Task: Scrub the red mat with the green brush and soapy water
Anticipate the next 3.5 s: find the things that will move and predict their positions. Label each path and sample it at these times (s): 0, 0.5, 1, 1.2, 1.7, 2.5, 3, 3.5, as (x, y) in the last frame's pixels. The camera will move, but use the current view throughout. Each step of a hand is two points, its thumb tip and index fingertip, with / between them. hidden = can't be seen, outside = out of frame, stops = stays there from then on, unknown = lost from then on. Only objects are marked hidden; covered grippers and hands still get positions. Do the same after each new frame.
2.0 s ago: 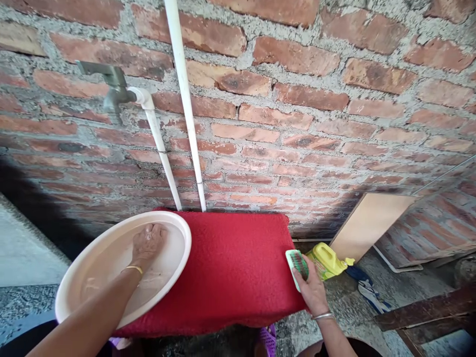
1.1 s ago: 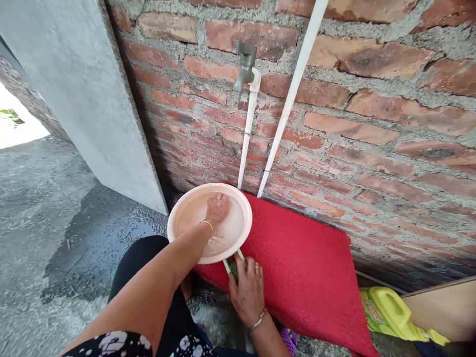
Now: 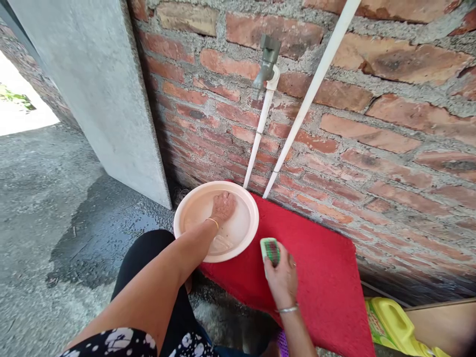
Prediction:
green scrub brush: (271, 255) (281, 253) (355, 290) (292, 250) (280, 239) (274, 228) (296, 232) (328, 246)
right hand: (270, 257)/(276, 243) (279, 253)/(288, 242) (346, 280)/(361, 280) (290, 247)/(299, 239) (278, 238)/(285, 229) (271, 226)/(278, 217) (293, 230)/(301, 222) (325, 242)/(336, 239)

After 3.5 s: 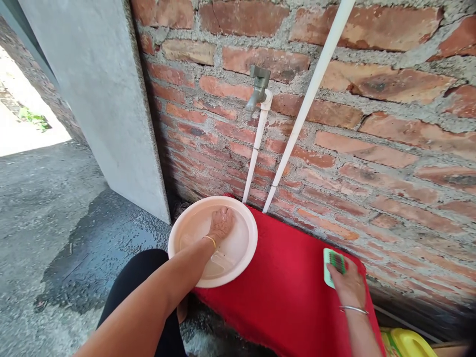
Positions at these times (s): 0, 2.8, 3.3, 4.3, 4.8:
green scrub brush: (335, 267) hidden (260, 238) (309, 276) (261, 254)

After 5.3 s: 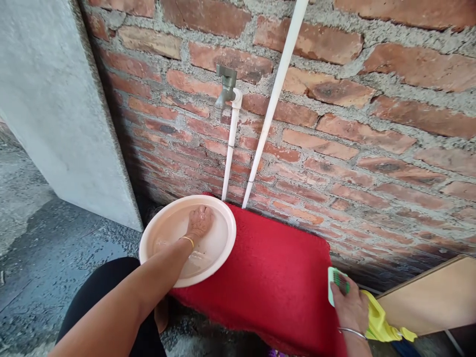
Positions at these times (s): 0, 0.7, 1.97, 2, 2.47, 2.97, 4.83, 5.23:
green scrub brush: (338, 286) (234, 259) (216, 284) (216, 285) (288, 297) (325, 307) hidden (357, 324)
right hand: (333, 278)/(342, 274) (233, 264)/(234, 249) (216, 291)/(214, 274) (216, 291)/(214, 274) (285, 298)/(291, 283) (321, 304)/(331, 293) unknown

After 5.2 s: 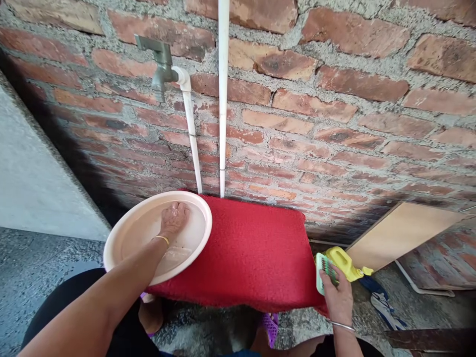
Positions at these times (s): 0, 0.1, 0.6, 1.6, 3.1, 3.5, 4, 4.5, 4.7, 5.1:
green scrub brush: (326, 274) (315, 273) (325, 278) (258, 274) (279, 255) (239, 260) (239, 261) (256, 252) stops
right hand: (319, 271)/(327, 264) (313, 272)/(319, 263) (320, 275)/(328, 267) (258, 284)/(258, 268) (276, 256)/(281, 246) (238, 267)/(245, 248) (237, 269)/(245, 257) (256, 259)/(259, 249) (254, 259)/(259, 254) (255, 256)/(258, 254)

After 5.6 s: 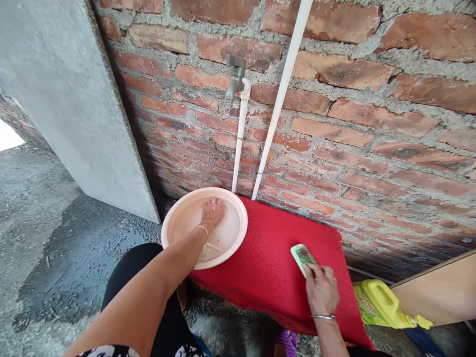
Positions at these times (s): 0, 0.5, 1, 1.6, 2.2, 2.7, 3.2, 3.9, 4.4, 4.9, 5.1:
green scrub brush: (305, 262) (273, 259) (250, 253) (255, 250) (281, 251) (298, 257) (296, 256) (271, 236) (255, 238) (278, 235) (254, 232)
right hand: (305, 264)/(304, 265) (278, 266)/(277, 265) (255, 258)/(255, 258) (259, 254)/(259, 254) (270, 251)/(278, 237) (292, 243)/(297, 236) (292, 248)/(301, 242) (270, 235)/(271, 227) (254, 236)/(251, 228) (275, 233)/(278, 227) (251, 232)/(250, 224)

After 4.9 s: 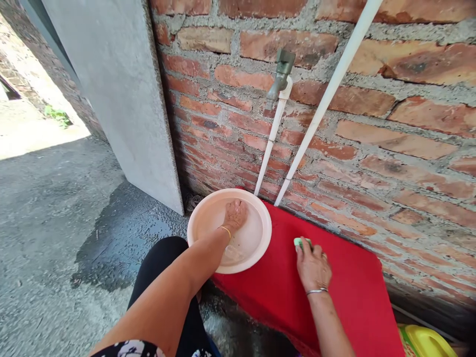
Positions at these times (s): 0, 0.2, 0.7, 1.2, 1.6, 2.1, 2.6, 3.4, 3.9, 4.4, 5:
green scrub brush: (303, 250) (276, 242) (318, 253) (301, 244) (313, 249) (308, 238) (293, 232) (285, 236) (279, 238) (340, 263) (309, 254)
right hand: (300, 247)/(303, 240) (273, 242)/(272, 232) (315, 247)/(320, 242) (299, 240)/(301, 234) (312, 246)/(316, 239) (307, 234)/(307, 229) (292, 231)/(293, 224) unknown

